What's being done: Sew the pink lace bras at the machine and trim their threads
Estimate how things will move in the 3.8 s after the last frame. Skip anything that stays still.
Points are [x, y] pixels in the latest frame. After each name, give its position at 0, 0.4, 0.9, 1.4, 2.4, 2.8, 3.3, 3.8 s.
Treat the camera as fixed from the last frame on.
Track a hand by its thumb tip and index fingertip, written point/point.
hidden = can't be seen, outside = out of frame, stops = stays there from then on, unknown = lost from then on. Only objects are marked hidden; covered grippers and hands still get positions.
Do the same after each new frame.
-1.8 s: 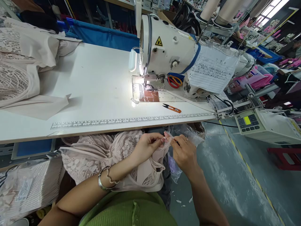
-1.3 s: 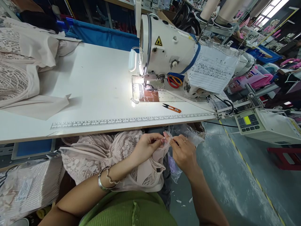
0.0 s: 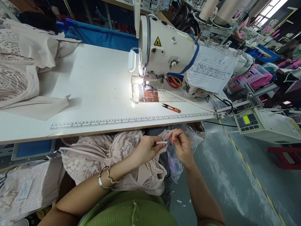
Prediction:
pink lace bra: [139, 162] [138, 163] [137, 160] [125, 166] [116, 173] stops
narrow pale pink fabric strip: [162, 143] [165, 143] [194, 149] [236, 147] [181, 138] [176, 140] [173, 140] [138, 149]
slim brown pointed picking tool: [188, 137] [188, 133] [200, 151] [253, 153] [212, 145] [206, 146] [199, 146] [147, 145]
left hand: [165, 143]/[162, 150] [163, 142]/[157, 151] [161, 166]/[166, 146] [131, 154]/[135, 141] [141, 143]/[141, 153] [131, 148]/[132, 150] [127, 148]/[133, 149] [134, 149]/[141, 148]
right hand: [172, 137]/[171, 143] [183, 128]/[181, 134] [228, 132]/[219, 146] outside/[274, 140] [223, 125]/[226, 136] [213, 130]/[218, 137] [203, 129]/[205, 136] [145, 144]/[141, 146]

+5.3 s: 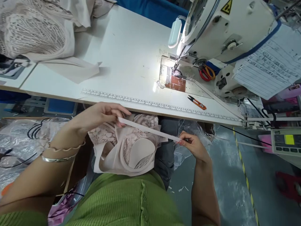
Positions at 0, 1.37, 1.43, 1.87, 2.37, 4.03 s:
narrow pale pink fabric strip: [150, 130] [128, 127] [128, 127] [128, 127] [162, 138] hidden
slim brown pointed picking tool: [187, 140] [188, 140] [189, 140] [190, 139] [175, 137] [179, 140]
right hand: [178, 139]/[176, 143] [179, 141]/[179, 141] [179, 141]/[179, 141] [181, 137]/[177, 139] [164, 135]/[160, 139] [172, 141]/[169, 135]

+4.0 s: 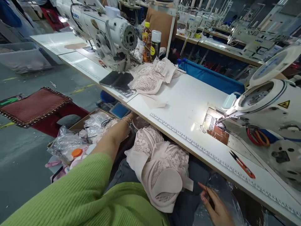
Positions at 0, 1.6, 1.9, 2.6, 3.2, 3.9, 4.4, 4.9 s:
pink lace bra: [160, 171] hidden [190, 156] [173, 128] [189, 179] [199, 129] [193, 138] [206, 147]

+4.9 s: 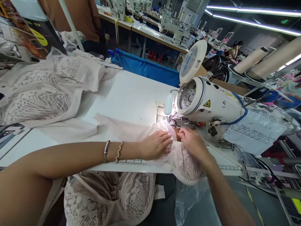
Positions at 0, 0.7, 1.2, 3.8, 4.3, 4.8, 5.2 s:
pink lace bra: [167, 149] [169, 154] [169, 153] [168, 145] [169, 141] [169, 140] [169, 136]
left hand: [169, 150]/[172, 142] [168, 144]/[167, 132] [166, 141]/[168, 129] unknown
right hand: [180, 134]/[180, 137] [173, 129]/[172, 133] [170, 130]/[168, 126] [176, 136]/[170, 129] [175, 133]/[169, 126] [176, 132]/[168, 128] [177, 129]/[170, 127]

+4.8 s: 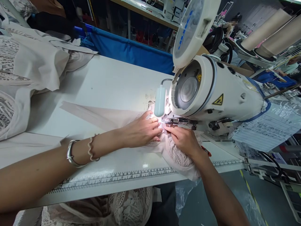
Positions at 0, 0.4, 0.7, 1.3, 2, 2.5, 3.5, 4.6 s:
pink lace bra: [165, 141] [165, 138] [165, 142] [164, 138] [165, 135] [163, 131] [161, 132] [159, 135]
right hand: [173, 131]/[164, 127] [174, 128]/[166, 126] [173, 141]/[175, 137] [176, 134]/[164, 127] [176, 132]/[167, 128] [175, 131]/[165, 125] [171, 126]/[171, 131] [173, 130]/[164, 124]

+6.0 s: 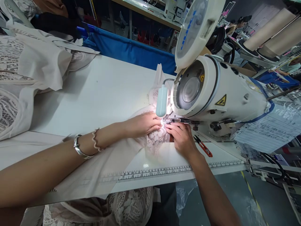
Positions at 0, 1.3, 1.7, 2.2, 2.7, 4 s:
pink lace bra: [148, 129] [143, 120] [142, 118] [142, 115] [142, 111] [139, 105]
left hand: [160, 126]/[158, 130] [156, 128]/[158, 133] [158, 129]/[160, 126] [159, 135]/[166, 135] [155, 128]/[164, 128] outside
right hand: [174, 132]/[164, 131] [173, 132]/[164, 131] [173, 132]/[165, 133] [172, 131]/[166, 134] [173, 131]/[166, 133] [172, 160]/[167, 157]

